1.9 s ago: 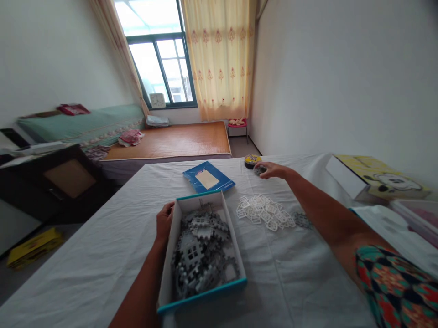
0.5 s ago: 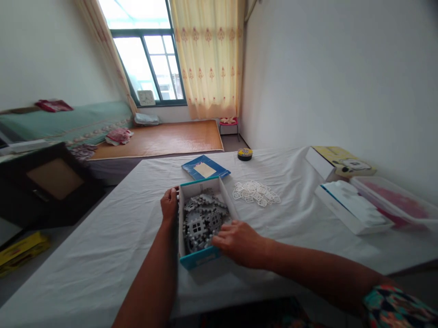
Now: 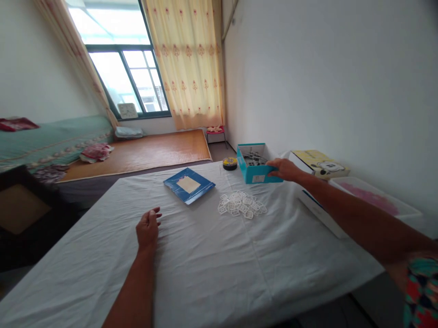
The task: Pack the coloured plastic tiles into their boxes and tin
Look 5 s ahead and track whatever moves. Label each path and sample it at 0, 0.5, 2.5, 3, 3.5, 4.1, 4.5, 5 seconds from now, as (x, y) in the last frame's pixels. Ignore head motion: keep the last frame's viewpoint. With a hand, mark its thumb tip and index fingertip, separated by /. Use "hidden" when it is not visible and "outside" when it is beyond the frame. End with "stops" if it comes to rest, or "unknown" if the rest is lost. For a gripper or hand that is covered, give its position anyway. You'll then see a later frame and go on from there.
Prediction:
teal shoebox: (259, 164) (279, 170) stops
round black tin: (230, 166) (230, 166) (230, 166) (230, 166) (230, 166) (221, 174) (210, 220) (236, 236)
round yellow and purple tin lid: (230, 161) (230, 161) (230, 161) (230, 161) (230, 161) (220, 170) (210, 216) (249, 234)
white box with moulded insert: (322, 213) (322, 213) (322, 213) (318, 196) (324, 194) stops
left hand: (153, 211)/(158, 209) (160, 210)/(164, 209) (163, 211)/(166, 210) (168, 213)/(172, 211) (172, 213)/(176, 212) (179, 215)/(183, 211) (216, 240)/(202, 203) (236, 260)/(229, 214)
right hand: (269, 176)/(267, 170) (227, 185)/(219, 177) (310, 197)/(307, 177) (306, 194)/(307, 173) (230, 179)/(231, 164) (219, 177)/(219, 166) (213, 237)/(209, 203) (247, 242)/(240, 212)

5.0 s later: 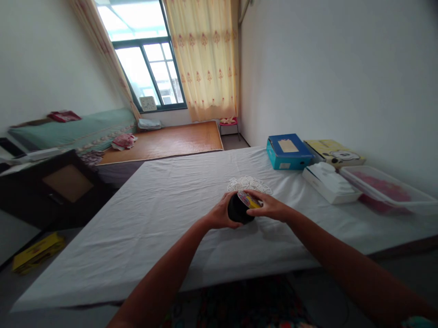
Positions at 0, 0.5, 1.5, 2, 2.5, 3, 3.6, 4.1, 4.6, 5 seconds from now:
round black tin: (240, 209) (224, 201) (228, 202) (230, 204) (228, 201) (227, 201) (227, 201) stops
round yellow and purple tin lid: (250, 200) (283, 195) stops
bunch of white tiles: (248, 184) (248, 184) (249, 178) (228, 198) (228, 200) (227, 200) (227, 201) (228, 200) hidden hidden
bunch of white tiles: hidden hidden hidden (259, 193) (259, 193) (244, 186) (240, 188) (248, 179) (226, 196) (229, 200)
left hand: (239, 225)/(235, 190) (225, 215)/(218, 187) (230, 217)/(224, 188) (233, 217)/(228, 191) (230, 215)/(224, 188) (230, 215)/(223, 188) (229, 216)/(223, 189) (231, 216)/(224, 189) stops
right hand: (249, 210)/(245, 189) (256, 195)/(258, 176) (246, 180)/(246, 178) (227, 201)/(225, 193) (245, 192)/(242, 180) (245, 190)/(244, 176) (237, 192)/(236, 186) (245, 179)/(244, 176) (228, 197)/(227, 193) (234, 196)/(228, 192)

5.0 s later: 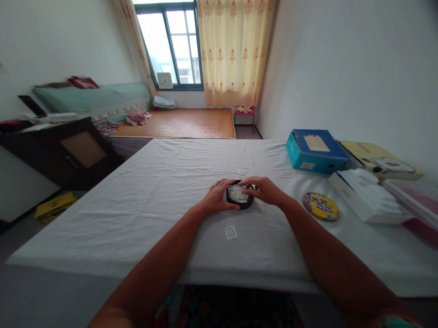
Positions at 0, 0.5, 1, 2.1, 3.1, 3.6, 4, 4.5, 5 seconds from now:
small bunch of white tiles: (258, 187) (258, 187) (246, 177) (263, 175) (238, 191) (234, 188) (237, 191) hidden hidden
white lattice tile: (231, 232) (231, 232) (231, 232) (231, 232) (231, 232) (231, 232) (231, 232) (231, 232) (240, 191)
left hand: (239, 210)/(236, 180) (234, 208)/(230, 177) (234, 209)/(231, 179) (238, 212)/(234, 179) (241, 212)/(238, 180) (236, 207)/(229, 174) stops
right hand: (244, 190)/(239, 184) (265, 198)/(265, 183) (237, 178)/(235, 169) (258, 178)/(260, 175) (240, 188)/(234, 184) (258, 183)/(256, 181) (272, 193)/(266, 190) (236, 223)/(230, 216) (240, 194)/(240, 193)

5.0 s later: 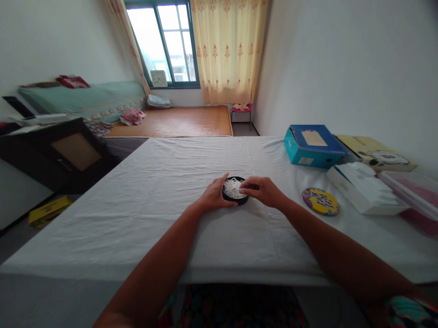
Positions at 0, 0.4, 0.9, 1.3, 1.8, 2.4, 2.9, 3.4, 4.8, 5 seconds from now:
round black tin: (235, 191) (237, 191) (238, 197) (237, 197) (314, 178) (316, 182) stops
round yellow and purple tin lid: (320, 200) (314, 196) (236, 191) (237, 192) (317, 172) (317, 178) stops
white lattice tile: hidden hidden hidden hidden (239, 179) (239, 179) (237, 179) (299, 183) hidden hidden
left hand: (236, 206)/(229, 174) (235, 208)/(230, 176) (230, 208)/(225, 176) (229, 205)/(227, 177) (226, 193)/(232, 184) (249, 206)/(252, 206) (249, 205)/(252, 208) (247, 204)/(251, 206) stops
right hand: (240, 192)/(240, 191) (301, 202)/(302, 187) (232, 201)/(229, 178) (233, 203)/(231, 180) (298, 177)/(306, 164) (244, 185)/(239, 190) (238, 189)/(233, 181) (293, 189)/(294, 188) (297, 191)/(297, 191) (299, 192)/(296, 191)

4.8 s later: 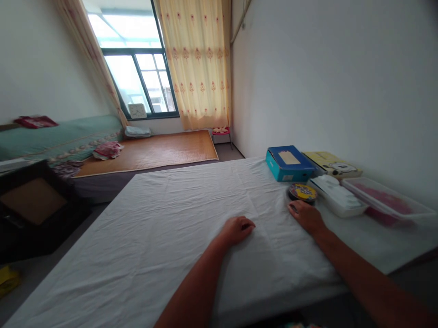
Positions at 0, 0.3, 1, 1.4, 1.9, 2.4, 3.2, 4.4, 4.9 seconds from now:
round black tin: (302, 196) (302, 196) (279, 208) (265, 217) (266, 218) (266, 217) (267, 218) (292, 206) (300, 201)
round yellow and purple tin lid: (302, 191) (302, 191) (283, 203) (269, 212) (297, 196) (299, 195) (299, 195) (292, 199) (301, 195)
white lattice tile: hidden hidden (332, 207) (332, 207) (332, 207) (332, 207) (322, 219) hidden hidden
left hand: (251, 229)/(256, 229) (251, 227)/(255, 227) (254, 225)/(256, 219) (272, 234)/(260, 201) (270, 236)/(256, 203) (270, 236)/(257, 203) (270, 237)/(257, 203) (286, 221)/(275, 196) (259, 229)/(259, 212)

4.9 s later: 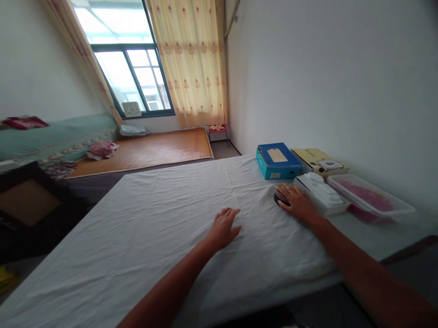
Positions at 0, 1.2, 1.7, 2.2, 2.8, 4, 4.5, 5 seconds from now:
round black tin: (284, 199) (290, 194) (290, 193) (271, 196) (118, 255) (82, 265) stops
round yellow and purple tin lid: (285, 193) (286, 190) (289, 189) (270, 191) (120, 245) (81, 258) stops
white box with moulded insert: (322, 193) (317, 190) (314, 195) (296, 198) (154, 238) (131, 235) stops
clear plastic tub of pink tiles: (370, 199) (370, 199) (370, 199) (370, 199) (370, 199) (370, 199) (370, 199) (341, 202)
left hand: (239, 228)/(241, 211) (260, 219)/(263, 205) (294, 206)/(278, 181) (275, 209)/(261, 183) (131, 262)/(118, 233) (95, 212)/(93, 196) (248, 187)/(248, 180) (307, 204)/(302, 196)
right hand: (280, 201)/(275, 187) (318, 182)/(320, 174) (309, 189)/(316, 178) (292, 196)/(297, 185) (149, 238)/(167, 211) (257, 214)/(250, 206) (378, 183)/(380, 187) (360, 197)/(353, 201)

